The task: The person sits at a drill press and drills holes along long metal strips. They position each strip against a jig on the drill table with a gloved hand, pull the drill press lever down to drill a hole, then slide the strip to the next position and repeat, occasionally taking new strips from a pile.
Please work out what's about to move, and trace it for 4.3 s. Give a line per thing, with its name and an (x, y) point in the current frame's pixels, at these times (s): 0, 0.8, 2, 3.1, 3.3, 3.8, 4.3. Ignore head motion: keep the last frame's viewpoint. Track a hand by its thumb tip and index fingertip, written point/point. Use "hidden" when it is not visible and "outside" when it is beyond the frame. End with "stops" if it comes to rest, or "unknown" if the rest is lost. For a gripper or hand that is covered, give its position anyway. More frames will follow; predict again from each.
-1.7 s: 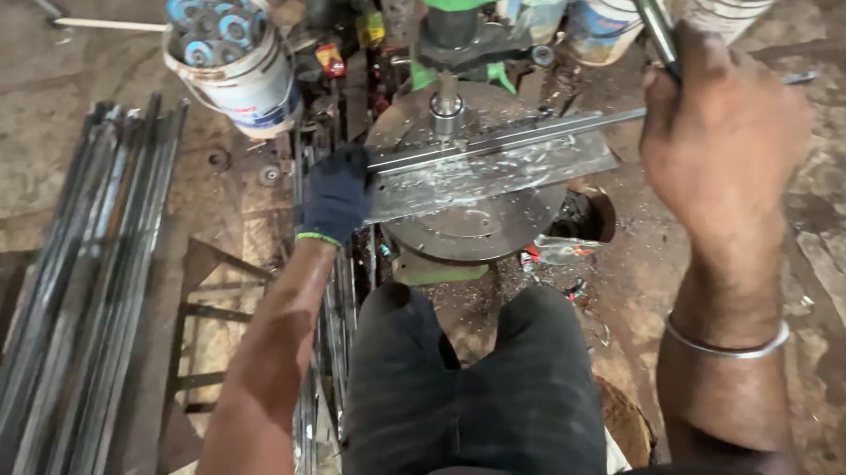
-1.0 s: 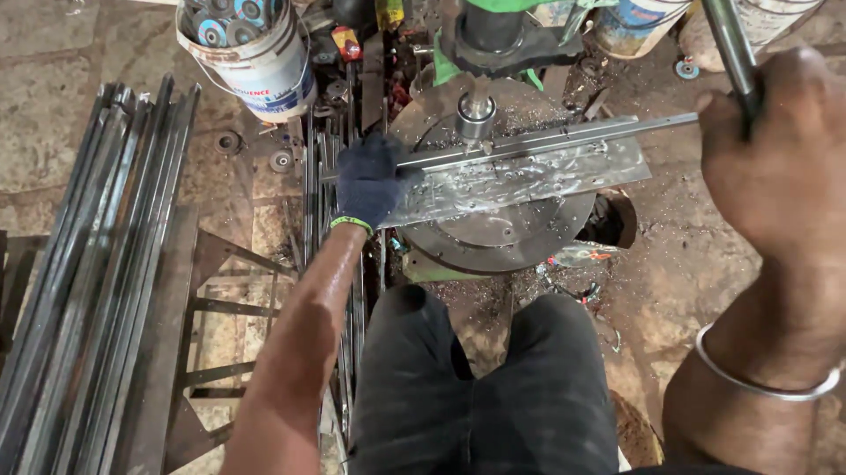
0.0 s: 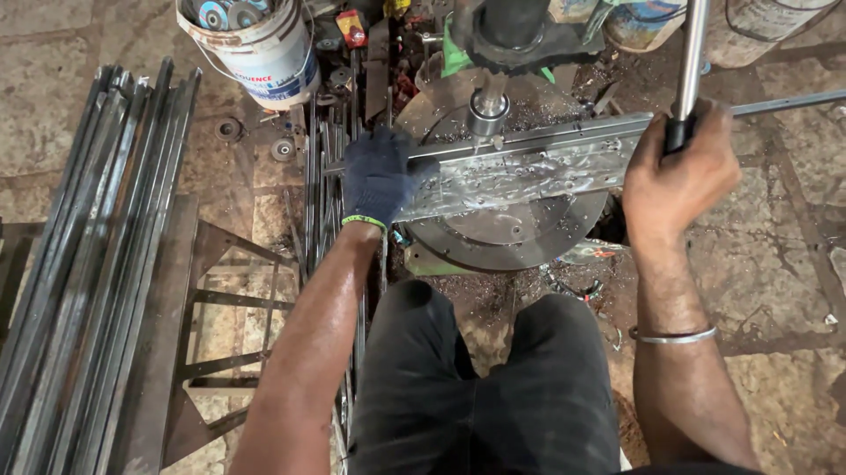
long drilled metal strip: (601, 131) (636, 123) (644, 127) (630, 154) (618, 150) (619, 151) (588, 177)
drill press feed lever with black grips: (690, 69) (644, 11) outside (787, 87) (789, 87) (790, 88) (802, 70)
left hand: (438, 169)/(406, 140) (436, 169)/(413, 147) (434, 178)/(413, 143) (436, 218)/(416, 206) (420, 195)/(405, 192) (419, 193)/(409, 203) (395, 234)/(381, 208)
right hand: (665, 134)/(681, 126) (610, 25)/(620, 33) (619, 1)/outside (770, 127)/(816, 96) (757, 118)/(807, 82) (765, 138)/(808, 103) (811, 115)/(829, 93)

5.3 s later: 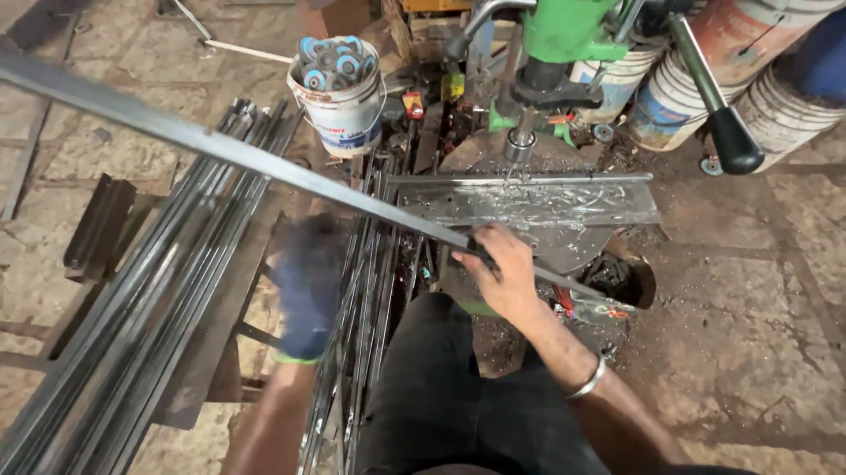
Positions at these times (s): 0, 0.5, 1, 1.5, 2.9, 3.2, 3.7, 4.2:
long drilled metal strip: (311, 183) (700, 252) (378, 248) (282, 213) (292, 181) (294, 178) (294, 178) (288, 183)
drill press feed lever with black grips: (701, 73) (701, 73) (701, 73) (701, 73) (693, 97) (690, 98) (687, 99) (661, 122)
left hand: (292, 263)/(299, 246) (517, 270)/(518, 220) (398, 258)/(394, 249) (295, 222)/(274, 213) (375, 185)/(386, 181) stops
right hand: (458, 258)/(472, 239) (656, 251)/(655, 245) (456, 283)/(452, 276) unknown

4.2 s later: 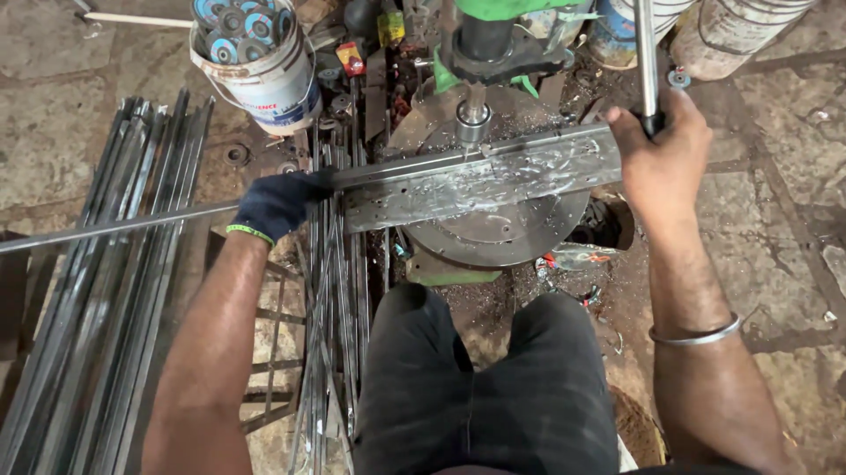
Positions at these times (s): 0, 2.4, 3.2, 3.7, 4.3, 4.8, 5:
long drilled metal strip: (211, 210) (246, 232) (253, 223) (237, 221) (218, 255) (214, 311) (213, 303)
drill press feed lever with black grips: (646, 63) hidden (614, 32) (631, 19) (705, 36) (619, 29) (610, 15)
left hand: (315, 188)/(333, 171) (416, 198)/(386, 194) (399, 198)/(376, 189) (396, 191)/(370, 187) (389, 210)/(365, 172) (370, 290)/(346, 231) (362, 286)/(353, 222)
right hand: (618, 110)/(641, 113) (628, 18)/(627, 4) (581, 29)/(610, 18) (586, 66)/(594, 76) (733, 103)/(738, 80) (582, 79)/(610, 58) (575, 41)/(601, 15)

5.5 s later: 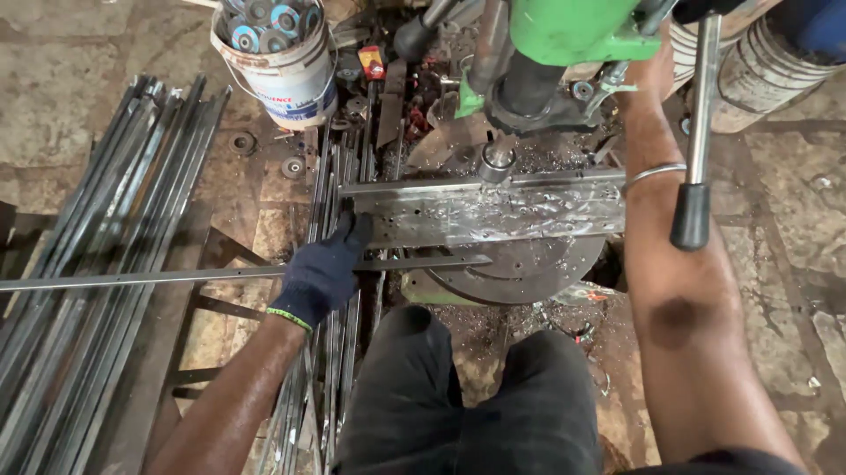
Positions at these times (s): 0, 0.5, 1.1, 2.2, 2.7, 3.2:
long drilled metal strip: (218, 273) (211, 274) (208, 272) (196, 348) (289, 382) hidden
drill press feed lever with black grips: (657, 26) (654, 16) (659, 100) (749, 83) hidden hidden
left hand: (350, 276)/(365, 214) (355, 274)/(361, 213) (369, 269)/(363, 207) (194, 358)/(174, 358) (281, 426)/(265, 436) (317, 334)/(305, 332)
right hand: (628, 28)/(648, 17) (616, 29)/(632, 7) (622, 188)/(637, 176) (771, 188)/(785, 167) unknown

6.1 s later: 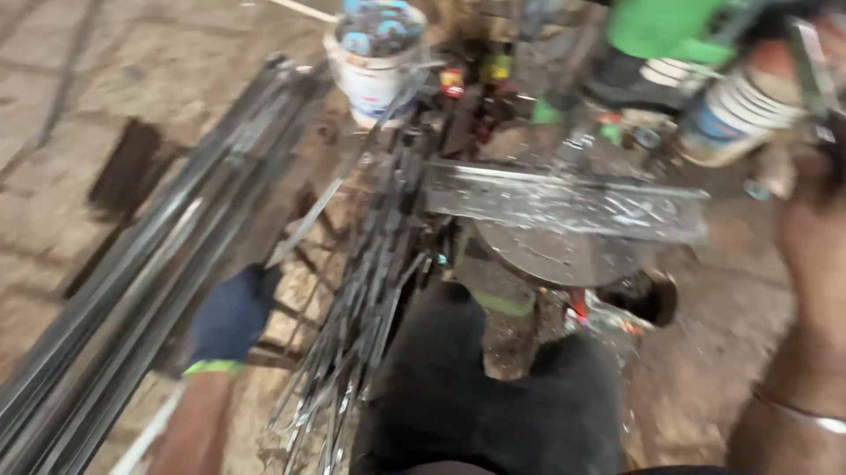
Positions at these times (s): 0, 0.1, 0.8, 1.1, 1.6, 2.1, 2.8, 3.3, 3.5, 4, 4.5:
long metal strip: (271, 264) (269, 279) (324, 236) (334, 236) (334, 211) (329, 175) (340, 163) stops
drill press feed lever with black grips: hidden (822, 88) (833, 123) (845, 137) outside hidden hidden hidden hidden (820, 165) (792, 166)
left hand: (279, 275)/(267, 275) (281, 293)/(262, 288) (357, 240)/(341, 237) (426, 237)/(415, 212) (442, 204)/(439, 208) (429, 186)/(421, 180) (434, 181)/(429, 174) (444, 182)/(434, 171) (445, 185)/(432, 179) stops

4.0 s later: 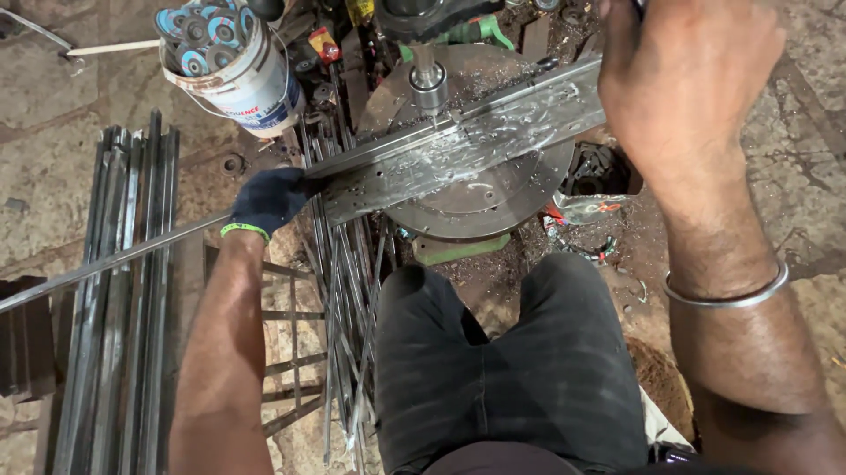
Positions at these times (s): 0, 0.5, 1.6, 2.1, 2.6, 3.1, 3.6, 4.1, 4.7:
long metal strip: (205, 223) (206, 221) (208, 220) (233, 215) (251, 211) (253, 214) (244, 210) stops
drill press feed lever with black grips: (637, 7) (620, 14) outside outside (645, 28) (633, 29) (613, 0) (582, 2) outside
left hand: (322, 184)/(307, 181) (323, 183)/(313, 181) (342, 181)/(324, 162) (343, 179)/(324, 171) (344, 186)/(323, 160) (352, 189)/(325, 170) (348, 190)/(326, 164) (337, 184)/(324, 159) (340, 181)/(325, 166)
right hand: (631, 22)/(653, 6) (604, 53)/(631, 37) (591, 76)/(607, 76) (586, 64)/(604, 54) (615, 91)/(629, 91) (608, 94)/(617, 92) (587, 83)/(595, 79) outside outside

